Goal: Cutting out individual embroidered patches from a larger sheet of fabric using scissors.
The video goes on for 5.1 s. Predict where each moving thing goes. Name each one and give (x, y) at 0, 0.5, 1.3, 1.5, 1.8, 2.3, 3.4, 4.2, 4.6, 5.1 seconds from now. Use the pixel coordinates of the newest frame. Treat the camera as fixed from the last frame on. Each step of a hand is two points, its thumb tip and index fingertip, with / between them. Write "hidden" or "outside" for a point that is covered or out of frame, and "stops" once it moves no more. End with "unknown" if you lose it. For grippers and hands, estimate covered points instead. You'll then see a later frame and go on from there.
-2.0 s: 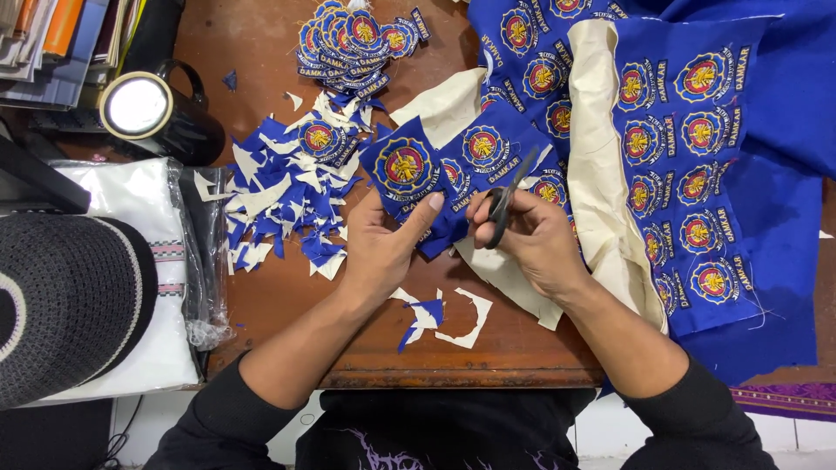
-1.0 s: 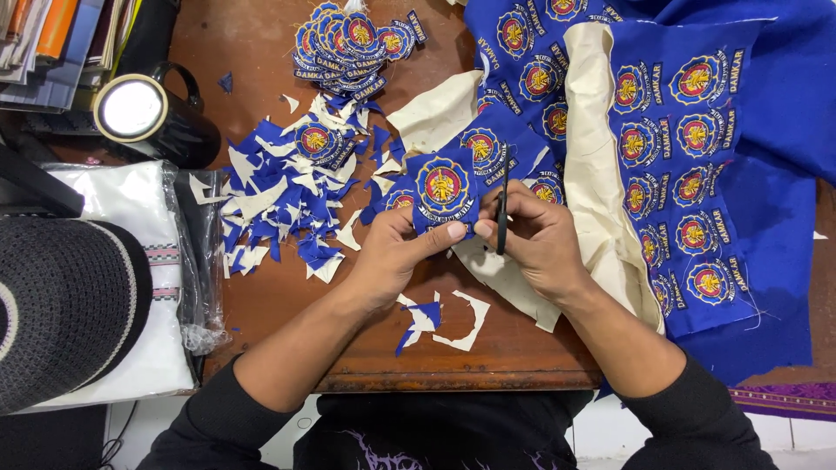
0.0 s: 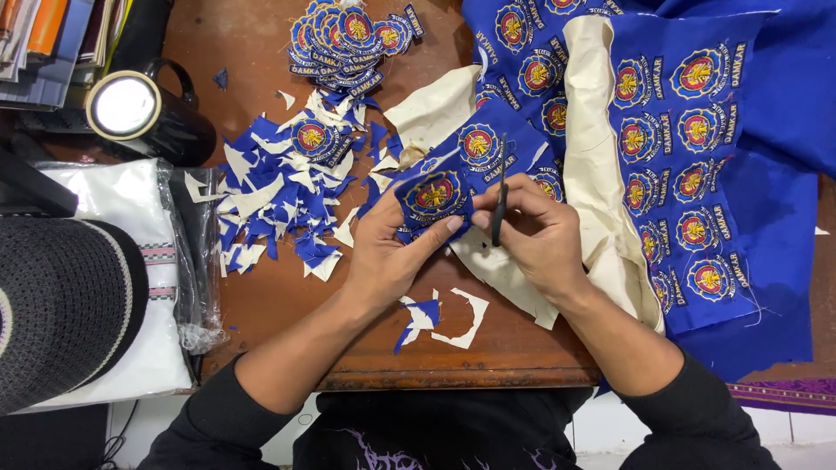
black-handled scissors: (502, 196) (489, 200) (490, 202) (487, 204) (504, 196) (489, 204) (461, 246) stops
small blue fabric square with one embroidered patch: (434, 200) (436, 192) (424, 189) (427, 190) (426, 186) (433, 186) (377, 174) (388, 173) stops
left hand: (459, 217)/(454, 197) (456, 218)/(455, 209) (455, 204)/(447, 203) (459, 209)/(452, 208) (459, 210)/(450, 210) (463, 216)/(456, 209) (420, 191)/(412, 208) (425, 196)/(420, 205) (433, 202)/(425, 204) (435, 204)/(426, 203)
right hand: (473, 214)/(476, 202) (469, 219)/(475, 218) (470, 218)/(474, 205) (467, 224)/(472, 213) (477, 208)/(480, 194) (469, 221)/(476, 214) (448, 273)/(462, 280) (445, 271)/(458, 283) (453, 271)/(462, 291) (458, 274)/(464, 295)

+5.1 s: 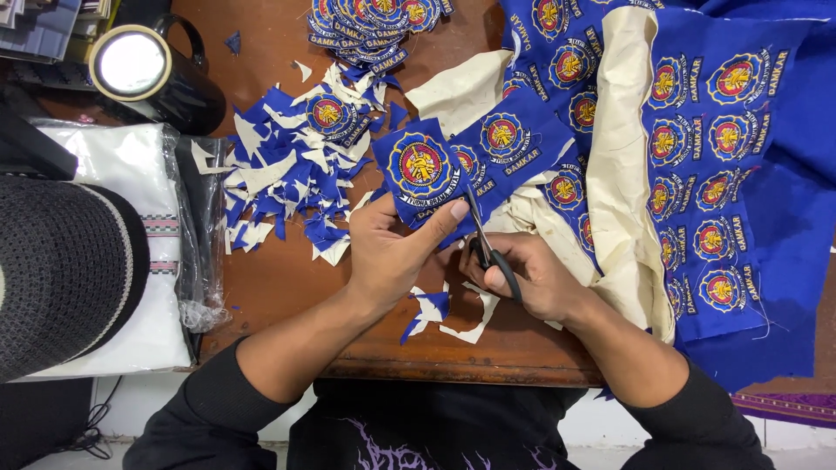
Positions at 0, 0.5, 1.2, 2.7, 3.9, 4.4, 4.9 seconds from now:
black-handled scissors: (485, 245) (484, 246) (481, 242) (480, 249) (467, 256) (472, 247) (477, 247)
small blue fabric square with one embroidered patch: (419, 167) (421, 166) (420, 164) (421, 164) (452, 167) (456, 160) (470, 150)
left hand: (467, 197)/(456, 196) (471, 195)/(457, 204) (471, 195)/(454, 215) (454, 190)/(450, 191) (411, 172)/(422, 144) (435, 185)/(418, 149) (432, 186)/(424, 168)
right hand: (483, 272)/(483, 293) (484, 271)/(486, 291) (477, 270)/(479, 292) (479, 277)/(482, 298) (458, 281)/(478, 300) (464, 276)/(477, 296) (463, 270)/(485, 291)

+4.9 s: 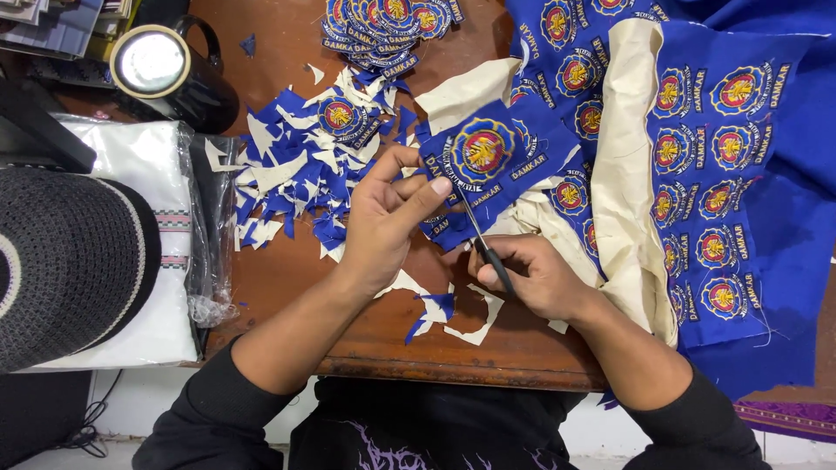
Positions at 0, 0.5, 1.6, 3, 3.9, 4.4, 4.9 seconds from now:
small blue fabric square with one embroidered patch: (481, 151) (490, 159) (492, 163) (498, 169) stops
left hand: (443, 186)/(434, 169) (449, 198)/(449, 159) (452, 196)/(453, 152) (464, 221)/(458, 162) stops
right hand: (470, 269)/(491, 291) (486, 271)/(496, 293) (488, 274)/(496, 295) stops

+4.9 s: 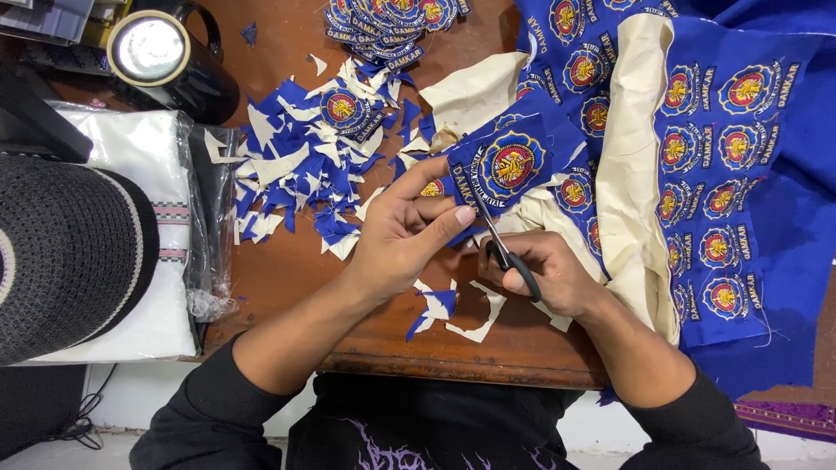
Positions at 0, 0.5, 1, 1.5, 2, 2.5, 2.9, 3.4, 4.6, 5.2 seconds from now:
small blue fabric square with one embroidered patch: (507, 164) (505, 164) (505, 166) (484, 178) (468, 149) (450, 157) (441, 187) (432, 197) (449, 202) (448, 200)
left hand: (467, 214)/(467, 158) (464, 213)/(466, 161) (462, 213)/(464, 163) (454, 186)/(451, 165) (456, 184)/(448, 171) (471, 199)/(465, 191) (475, 209)/(467, 193) (490, 208)/(465, 172) (486, 217)/(475, 198) (485, 209)/(472, 192)
right hand: (500, 274)/(506, 287) (496, 275)/(502, 288) (493, 274)/(500, 287) (477, 279)/(500, 286) (490, 265)/(506, 278) (494, 253)/(513, 274) (491, 260)/(494, 283) (473, 252)/(506, 257) (500, 266)/(502, 277) (490, 259)/(500, 266)

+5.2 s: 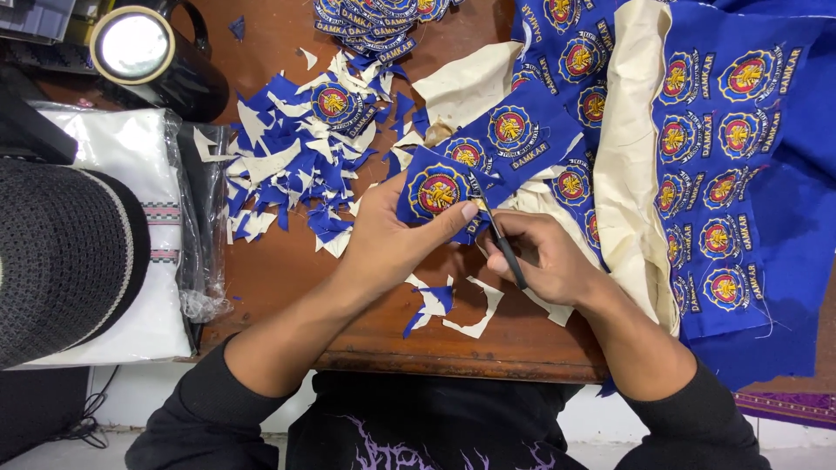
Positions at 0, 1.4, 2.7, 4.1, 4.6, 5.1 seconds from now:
black-handled scissors: (498, 235) (501, 255) (498, 255) stops
small blue fabric square with one embroidered patch: (440, 196) (443, 207) (434, 210) (436, 218) stops
left hand: (478, 204)/(465, 187) (479, 219)/(469, 202) (461, 207)/(462, 192) (463, 214)/(461, 202) (465, 218)/(461, 212) (462, 218)/(458, 209)
right hand: (484, 255)/(496, 261) (505, 270)/(486, 283) (494, 266)/(488, 283) (497, 271)/(492, 288) stops

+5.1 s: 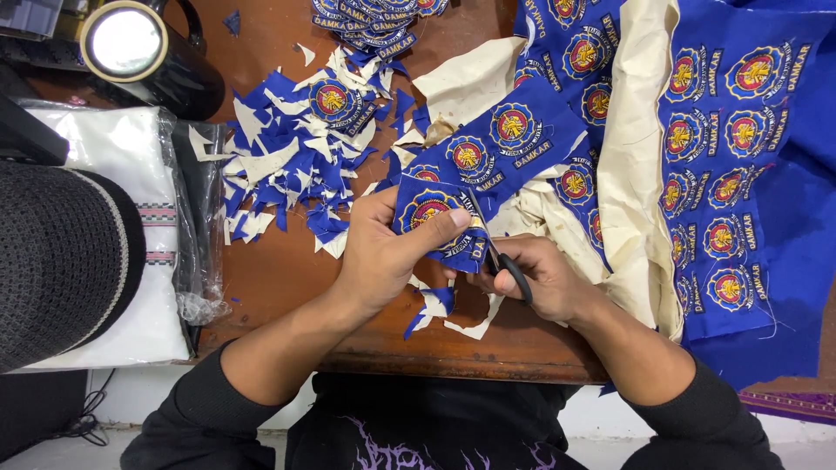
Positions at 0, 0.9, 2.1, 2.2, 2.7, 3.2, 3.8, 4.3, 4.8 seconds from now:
right hand: (494, 275)/(499, 295) (497, 284)/(496, 297) (503, 294)/(499, 300) (501, 294)/(499, 300) stops

